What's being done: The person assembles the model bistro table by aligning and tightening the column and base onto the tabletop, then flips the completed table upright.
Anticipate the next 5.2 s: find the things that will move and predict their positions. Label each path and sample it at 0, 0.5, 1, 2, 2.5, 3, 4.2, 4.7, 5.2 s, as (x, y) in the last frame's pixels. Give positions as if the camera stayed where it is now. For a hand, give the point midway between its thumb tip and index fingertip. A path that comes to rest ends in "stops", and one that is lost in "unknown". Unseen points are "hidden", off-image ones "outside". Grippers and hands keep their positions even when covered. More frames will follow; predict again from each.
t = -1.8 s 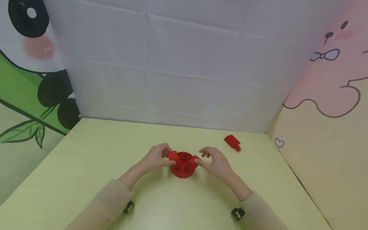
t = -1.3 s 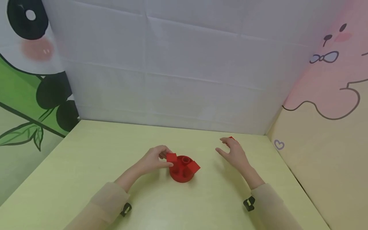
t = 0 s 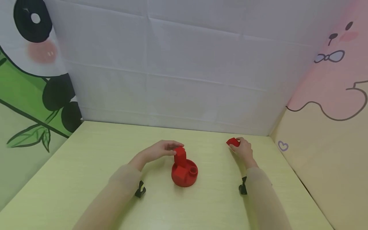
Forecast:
red block-shaped table leg: (233, 143) (234, 142) (236, 137) (227, 136) (210, 146) (197, 157) (193, 160) stops
left hand: (175, 149) (178, 147) (174, 146) (175, 159) (176, 168) (176, 168) (173, 162) stops
right hand: (229, 141) (230, 142) (232, 135) (224, 135) (209, 145) (197, 156) (190, 163) (189, 156) (186, 157)

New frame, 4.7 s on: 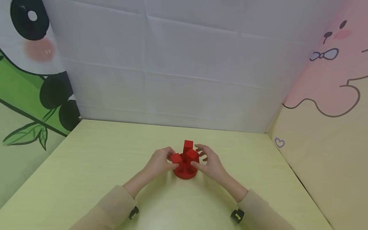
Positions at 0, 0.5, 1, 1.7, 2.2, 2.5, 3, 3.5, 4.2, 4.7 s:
red block-shaped table leg: (192, 157) (193, 157) (196, 156) (199, 159) (199, 160) (199, 163) (199, 163) (196, 164) (195, 165) (193, 161)
right hand: (188, 154) (185, 155) (189, 154) (192, 158) (190, 159) (196, 160) (195, 162) (191, 165) (191, 162) (189, 161)

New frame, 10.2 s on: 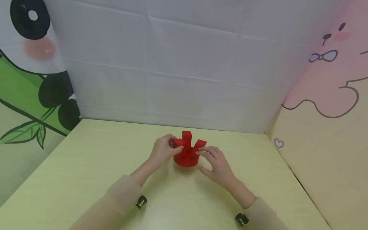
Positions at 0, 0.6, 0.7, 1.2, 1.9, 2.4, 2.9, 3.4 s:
red block-shaped table leg: (199, 147) (201, 144) (201, 145) (200, 144) hidden hidden (192, 168) (193, 166)
left hand: (175, 144) (176, 140) (176, 140) (173, 140) (173, 157) (171, 156) (171, 152) (174, 150)
right hand: (192, 160) (185, 162) (185, 163) (190, 158) (194, 148) (189, 152) (188, 151) (189, 148)

